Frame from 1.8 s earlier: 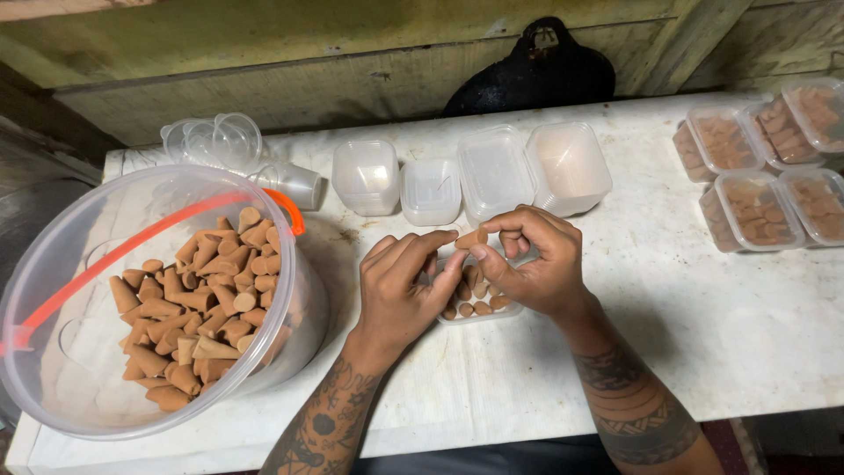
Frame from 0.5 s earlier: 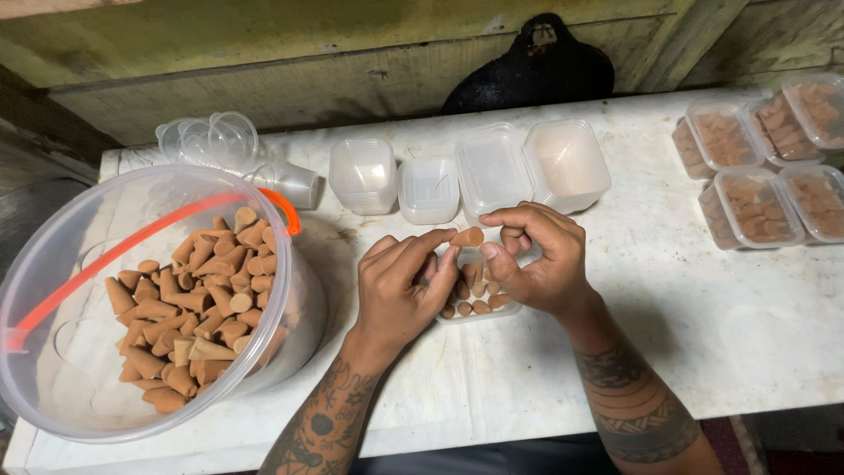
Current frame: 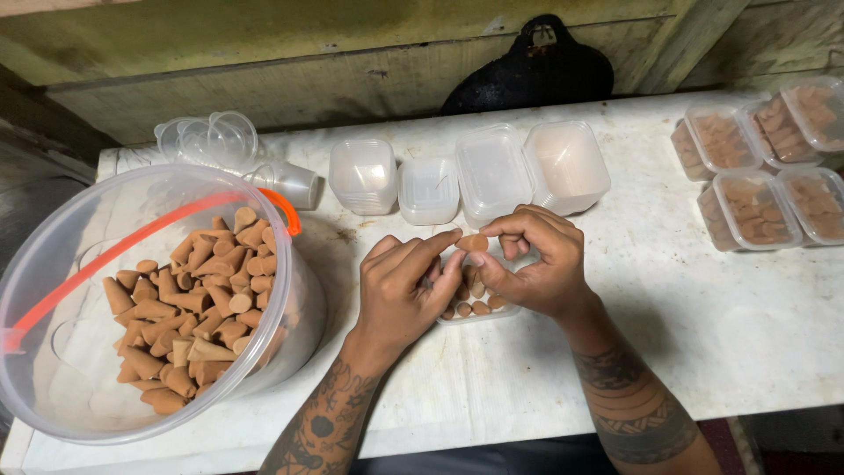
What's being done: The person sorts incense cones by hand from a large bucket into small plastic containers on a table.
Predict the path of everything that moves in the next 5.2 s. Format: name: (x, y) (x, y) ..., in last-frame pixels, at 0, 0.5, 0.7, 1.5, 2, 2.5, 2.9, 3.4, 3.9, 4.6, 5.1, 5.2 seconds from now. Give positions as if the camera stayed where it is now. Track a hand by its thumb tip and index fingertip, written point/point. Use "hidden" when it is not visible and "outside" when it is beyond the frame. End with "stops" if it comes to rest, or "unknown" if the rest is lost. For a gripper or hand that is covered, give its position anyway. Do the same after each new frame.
brown incense cone: (473, 243) (466, 245) (461, 242) (469, 249) (466, 260) (464, 266) (465, 265) (479, 254) (473, 266) (469, 265) (471, 262) (473, 259)
left hand: (458, 252)/(459, 238) (460, 253)/(459, 236) (450, 246)/(452, 228) (462, 249)/(464, 234) (464, 255)/(456, 245) (461, 266)/(452, 255) (463, 270)/(453, 258) (477, 272)/(469, 226) (476, 275)/(476, 255) (469, 274)/(470, 254) stops
right hand: (475, 251)/(483, 232) (472, 260)/(483, 239) (472, 256)/(480, 226) (464, 256)/(471, 234) (462, 267)/(468, 248) (460, 274)/(465, 254) (461, 271)/(465, 254) (479, 255)/(489, 237) (476, 274)/(481, 254) (476, 277)/(478, 232) (469, 278)/(473, 252) (468, 271)/(472, 253)

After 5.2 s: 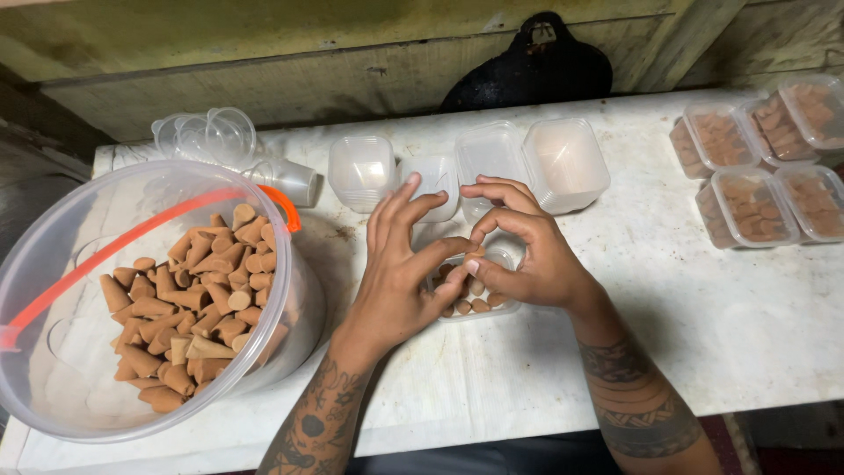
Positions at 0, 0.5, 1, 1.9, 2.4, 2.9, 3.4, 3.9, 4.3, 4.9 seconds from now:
brown incense cone: (473, 256) (469, 237) (464, 236) (468, 236) (469, 237) (469, 237) (469, 237) (502, 254) (494, 265) (491, 267)
left hand: (466, 269)/(472, 250) (460, 248)/(459, 238) (454, 244)/(453, 236) (458, 246)/(457, 236) (456, 245)/(457, 234) (456, 245)/(455, 233) (456, 246)/(455, 234) (456, 247)/(446, 221) stops
right hand: (468, 269)/(472, 250) (463, 248)/(470, 228) (464, 249)/(469, 225) (475, 248)/(481, 220) (474, 247)/(482, 229) (478, 249)/(482, 222) (479, 247)/(481, 228) (510, 264)/(509, 248) (500, 279)/(496, 261) (512, 216)/(516, 200)

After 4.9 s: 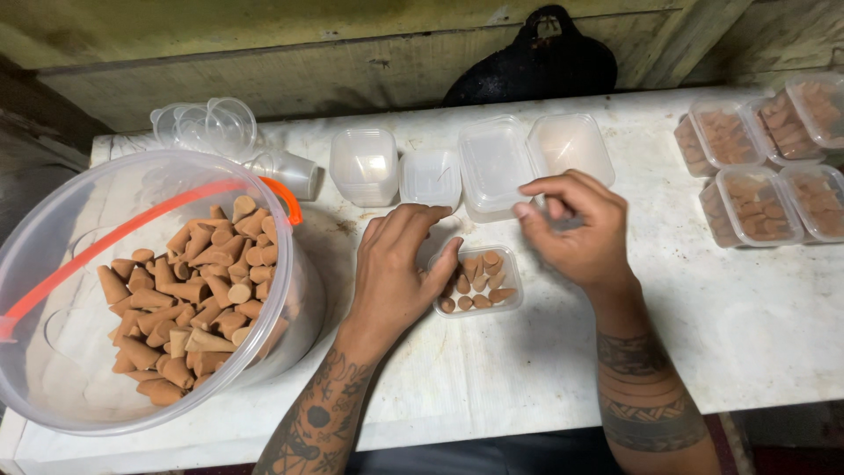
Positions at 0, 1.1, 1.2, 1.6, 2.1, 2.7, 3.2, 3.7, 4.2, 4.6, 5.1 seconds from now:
brown incense cone: hidden hidden hidden hidden hidden hidden hidden outside (313, 252) (463, 206) (468, 218)
left hand: (455, 242)/(449, 211) (482, 275)/(482, 276) (468, 303)/(468, 303) (60, 350)/(61, 344) (8, 278)/outside (108, 281)/(104, 272) (55, 276)/(66, 274) outside (280, 268)/(276, 262) (451, 218)/(444, 210) (455, 230)/(451, 219)
right hand: (516, 212)/(520, 196) (553, 182)/(551, 188) (548, 184)/(546, 192) (400, 180)/(408, 182) (5, 226)/(32, 229) (168, 271)/(197, 258) (165, 258)/(185, 255) (39, 243)/(17, 231) (448, 217)/(447, 199) (531, 192)/(507, 171) (509, 223)/(504, 199)

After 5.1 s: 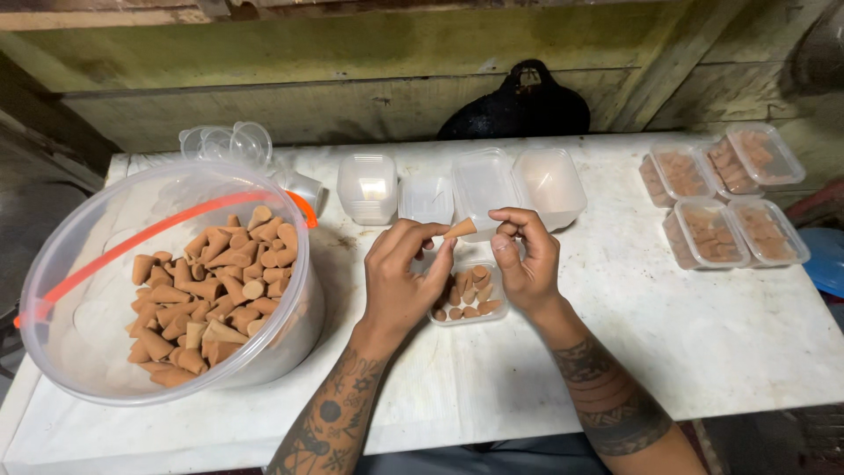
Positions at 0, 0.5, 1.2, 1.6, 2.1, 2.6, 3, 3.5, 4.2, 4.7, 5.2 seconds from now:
brown incense cone: (462, 228) (467, 230) (469, 232) (468, 239) (471, 239) (472, 239) (472, 240) stops
left hand: (450, 238)/(448, 228) (452, 238)/(451, 228) (456, 240)/(456, 226) (467, 249)/(459, 225) (459, 245)/(455, 234) (459, 246)/(458, 234) (462, 248)/(460, 236) (464, 250)/(461, 235) (465, 249)/(465, 239) stops
right hand: (497, 235)/(492, 216) (482, 245)/(492, 212) (480, 243)/(483, 221) (478, 245)/(483, 231) (476, 247)/(481, 232) stops

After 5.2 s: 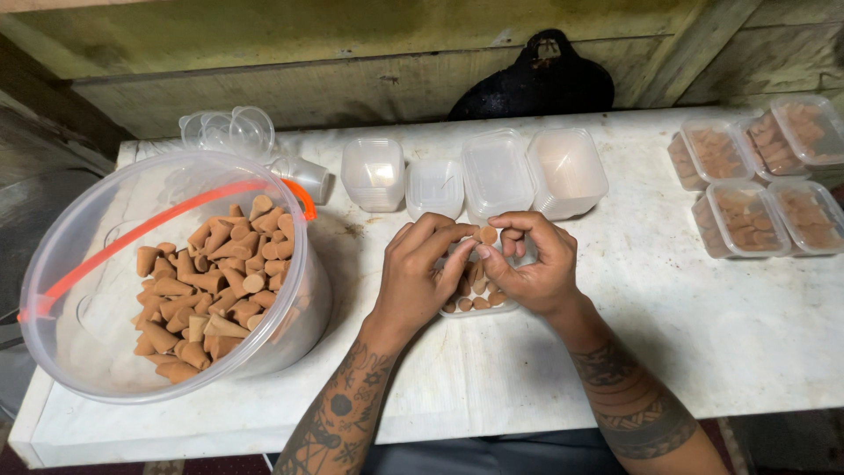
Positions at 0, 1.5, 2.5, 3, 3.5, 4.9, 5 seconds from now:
left hand: (472, 240)/(476, 229) (461, 231)/(467, 216) (459, 229)/(461, 215) (467, 236)/(471, 224) (465, 234)/(469, 222) (457, 230)/(458, 219) (455, 228)/(456, 217)

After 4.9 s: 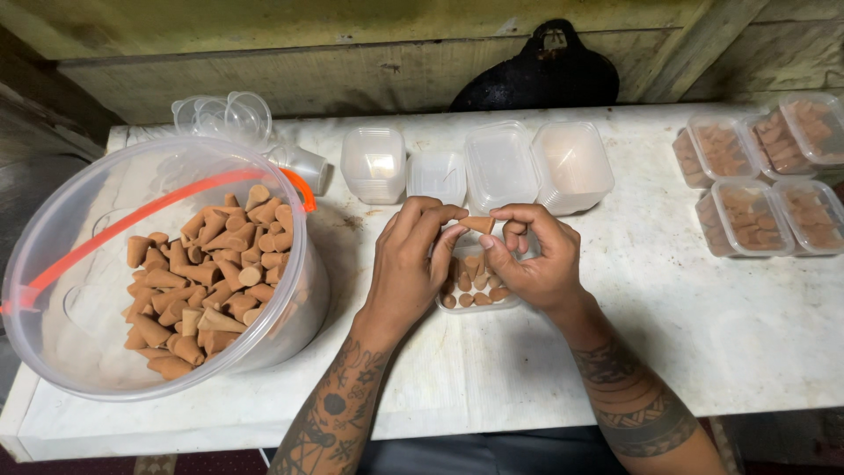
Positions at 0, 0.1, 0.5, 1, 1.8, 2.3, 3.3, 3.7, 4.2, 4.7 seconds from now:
brown incense cone: (479, 224) (478, 223) (478, 217) (478, 216) (464, 231) (455, 223) (459, 210) (472, 214) (477, 220) (479, 229)
left hand: (461, 224)/(463, 213) (459, 222)/(461, 210) (459, 223)/(461, 199) (474, 234)/(459, 197) (469, 233)/(462, 222) (449, 235)/(450, 218) (447, 222)/(447, 212) (460, 226)/(460, 212) (463, 231)/(465, 219) (479, 253)/(473, 192)
right hand: (485, 235)/(494, 214) (486, 234)/(492, 216) (484, 230)/(484, 214) (487, 228)/(478, 220) (501, 213)/(479, 223) (503, 207)/(487, 217) (495, 212)/(487, 217) (489, 224)/(490, 203) (487, 227)/(488, 207) (480, 224)/(489, 221)

